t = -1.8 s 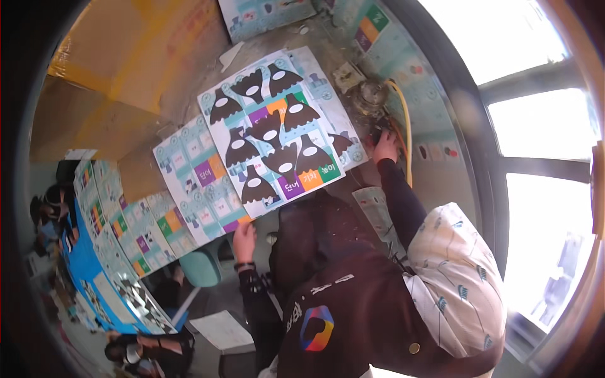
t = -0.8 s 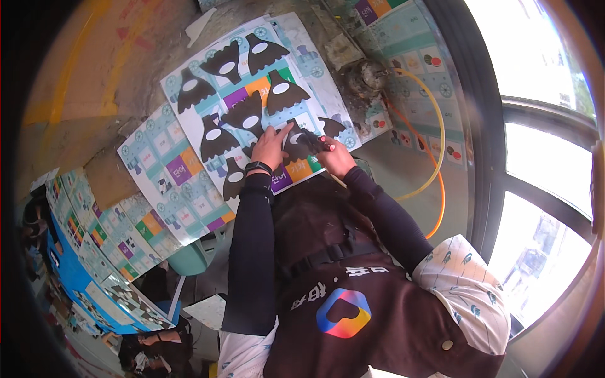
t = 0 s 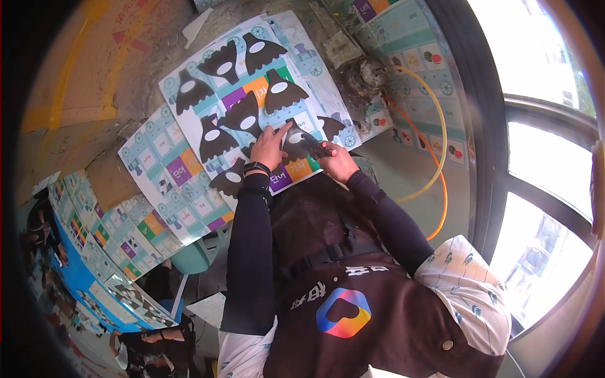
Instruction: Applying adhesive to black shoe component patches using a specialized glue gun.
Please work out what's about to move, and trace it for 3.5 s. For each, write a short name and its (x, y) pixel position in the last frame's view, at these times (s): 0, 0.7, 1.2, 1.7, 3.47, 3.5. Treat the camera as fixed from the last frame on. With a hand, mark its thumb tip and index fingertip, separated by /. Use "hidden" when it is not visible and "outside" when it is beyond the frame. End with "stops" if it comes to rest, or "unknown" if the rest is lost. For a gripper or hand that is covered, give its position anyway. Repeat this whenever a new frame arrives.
black glue spray gun with hoses: (316, 148) (323, 151) (299, 160) (292, 163) (252, 184) (251, 183)
black shoe patch: (230, 179) (230, 179) (230, 179) (230, 179) (239, 190) (238, 190)
left hand: (283, 155)/(290, 123) (282, 155)/(287, 124) (256, 169)/(256, 148) (257, 174)/(258, 146) (237, 196)/(229, 169) (238, 196)/(228, 169)
right hand: (321, 159)/(320, 153) (328, 160)/(327, 154) (307, 173)/(304, 163) (300, 175)/(298, 169) (261, 193)/(257, 182) (261, 193)/(258, 182)

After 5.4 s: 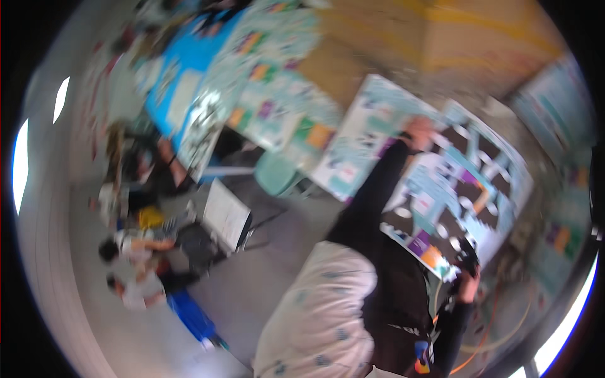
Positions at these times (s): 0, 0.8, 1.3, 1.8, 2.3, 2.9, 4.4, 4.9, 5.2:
black glue spray gun with hoses: (468, 259) (470, 229) (476, 227) (460, 226) (456, 201) (456, 202) (478, 217) (487, 229) (489, 224)
black shoe patch: (432, 144) (434, 156) (441, 164) (430, 175) (445, 186) (445, 188) (439, 186) stops
left hand: (454, 159)/(457, 153) (435, 165)/(432, 155) (437, 172)/(436, 159) (431, 187)/(433, 172) (430, 194)/(449, 172) (430, 196)/(449, 174) (380, 181)/(378, 172) (339, 240)/(333, 234) (337, 234)/(333, 226)
right hand: (467, 288)/(471, 275) (468, 247)/(465, 233) (471, 245)/(468, 230) (458, 245)/(459, 234) (449, 213)/(451, 209) (450, 211)/(453, 206) (476, 235)/(472, 228) (481, 243)/(478, 230) (485, 240)/(485, 225)

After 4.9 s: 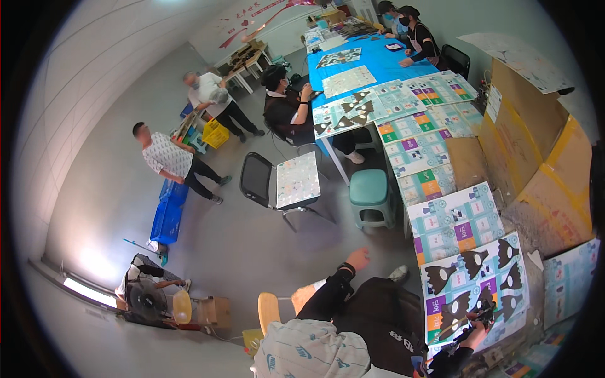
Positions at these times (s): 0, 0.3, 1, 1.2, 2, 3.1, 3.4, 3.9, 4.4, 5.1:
black glue spray gun with hoses: (484, 315) (487, 313) (496, 301) (494, 299) (487, 310) (484, 306) (483, 307) (484, 306) (481, 305) (475, 335)
left hand: (368, 258)/(367, 251) (377, 250)/(377, 243) (243, 165)/(214, 148) (250, 164)/(225, 147) (255, 155)/(218, 137) unknown
right hand: (474, 323)/(477, 313) (477, 323)/(483, 313) (488, 307)/(488, 299) (486, 307)/(485, 300) (479, 321)/(479, 313) (475, 317)/(478, 308) (475, 318)/(477, 309) (476, 315)/(477, 307) (471, 312)/(471, 304) (464, 339)/(469, 334)

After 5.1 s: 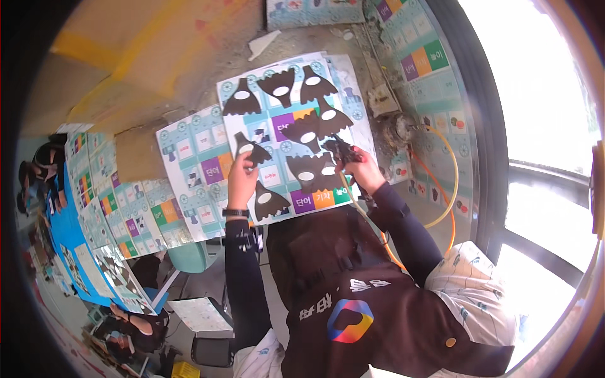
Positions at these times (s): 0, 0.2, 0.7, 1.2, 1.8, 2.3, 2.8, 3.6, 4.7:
black glue spray gun with hoses: (343, 151) (337, 145) (326, 145) (306, 148) (313, 146) (321, 154) (375, 143) (351, 134) (351, 139)
black shoe patch: (331, 118) (331, 118) (331, 118) (331, 118) (331, 118) (331, 118) (338, 113) (330, 131) (331, 130)
black shoe patch: (304, 132) (304, 132) (289, 135) (287, 135) stops
left hand: (256, 169)/(249, 154) (275, 144)/(265, 134) (272, 134)/(269, 130) unknown
right hand: (347, 170)/(341, 160) (341, 161)/(336, 152) (328, 161)/(325, 154) (309, 162)/(308, 155) (314, 160)/(314, 155) (324, 169)/(320, 163) (374, 156)/(369, 146) (349, 147)/(348, 143) (350, 152)/(350, 149)

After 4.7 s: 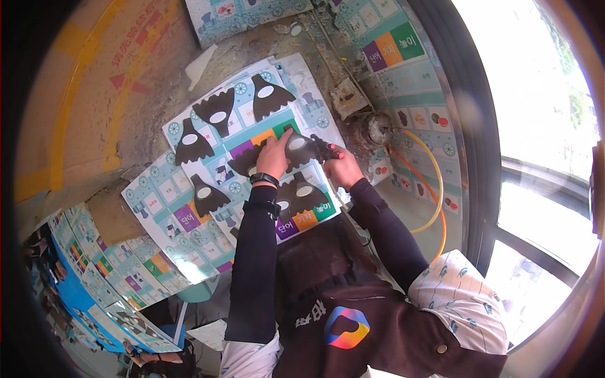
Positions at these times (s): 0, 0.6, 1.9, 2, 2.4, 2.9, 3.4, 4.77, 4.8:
black glue spray gun with hoses: (324, 150) (278, 81) (254, 86) (232, 100) (215, 111) (220, 109) (223, 118) (194, 150) (192, 152)
left hand: (286, 161)/(289, 129) (255, 112)/(249, 81) (207, 125)/(198, 106) (213, 130)/(204, 110) (207, 124)/(208, 110) (208, 127)/(208, 110) (190, 154)/(171, 147) (200, 158)/(184, 160) (200, 158)/(184, 160)
right hand: (326, 166)/(325, 161) (290, 103)/(289, 100) (277, 106)/(271, 105) (259, 115)/(256, 114) (241, 120)/(244, 125) (245, 120)/(250, 126) (251, 132)/(249, 130) (223, 149)/(226, 148) (222, 152)/(224, 151)

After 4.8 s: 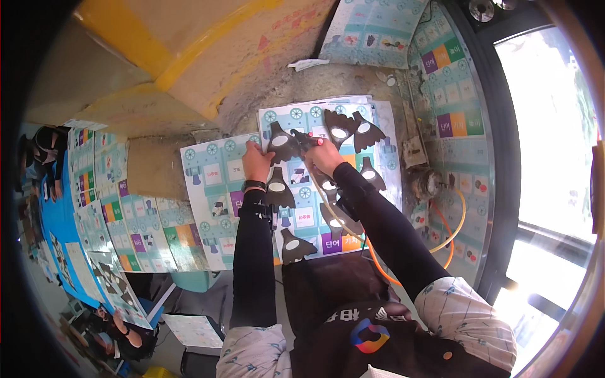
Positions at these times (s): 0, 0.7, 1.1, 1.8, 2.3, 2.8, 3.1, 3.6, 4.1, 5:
black glue spray gun with hoses: (305, 141) (408, 220) (410, 218) (412, 229) (412, 229) (412, 229) (412, 229) hidden hidden hidden
printed cardboard sheet: (319, 177) (319, 177) (312, 171) (312, 171) (308, 169) (314, 164) (313, 162) (314, 162) (253, 150) (211, 181)
black shoe patch: (278, 191) (278, 191) (278, 191) (278, 191) (278, 191) (278, 191) (278, 191) (280, 182) (191, 184) (195, 240)
black shoe patch: (370, 177) (370, 177) (370, 177) (370, 177) (370, 177) (370, 177) (370, 177) (369, 166) (297, 143) (196, 156)
black shoe patch: (295, 247) (295, 247) (295, 247) (295, 247) (295, 247) (295, 247) (295, 247) (314, 249) (249, 257) (246, 306)
black shoe patch: (282, 144) (271, 143) (271, 143) (271, 143) (271, 143) (271, 143) (271, 143) (259, 135) (158, 135) (143, 211)
black shoe patch: (327, 177) (327, 177) (327, 177) (327, 177) (327, 177) (327, 177) (327, 177) (324, 171) (241, 156) (193, 195)
left hand: (272, 154)/(257, 149) (261, 200)/(250, 191) (283, 252)/(262, 247) (280, 249)/(265, 249) (271, 238)/(259, 234) (280, 231)/(272, 231) (280, 231)/(276, 224) (281, 259)/(280, 244) (225, 312)/(226, 304) (202, 278)/(206, 277)
right hand: (308, 155)/(307, 156) (406, 229)/(411, 214) (401, 222)/(407, 211) (360, 235)/(367, 230) (363, 233)/(369, 225) (375, 219)/(375, 211) (378, 216)/(380, 202) (387, 215)/(387, 201) (359, 231)/(358, 210) (267, 267)/(250, 247)

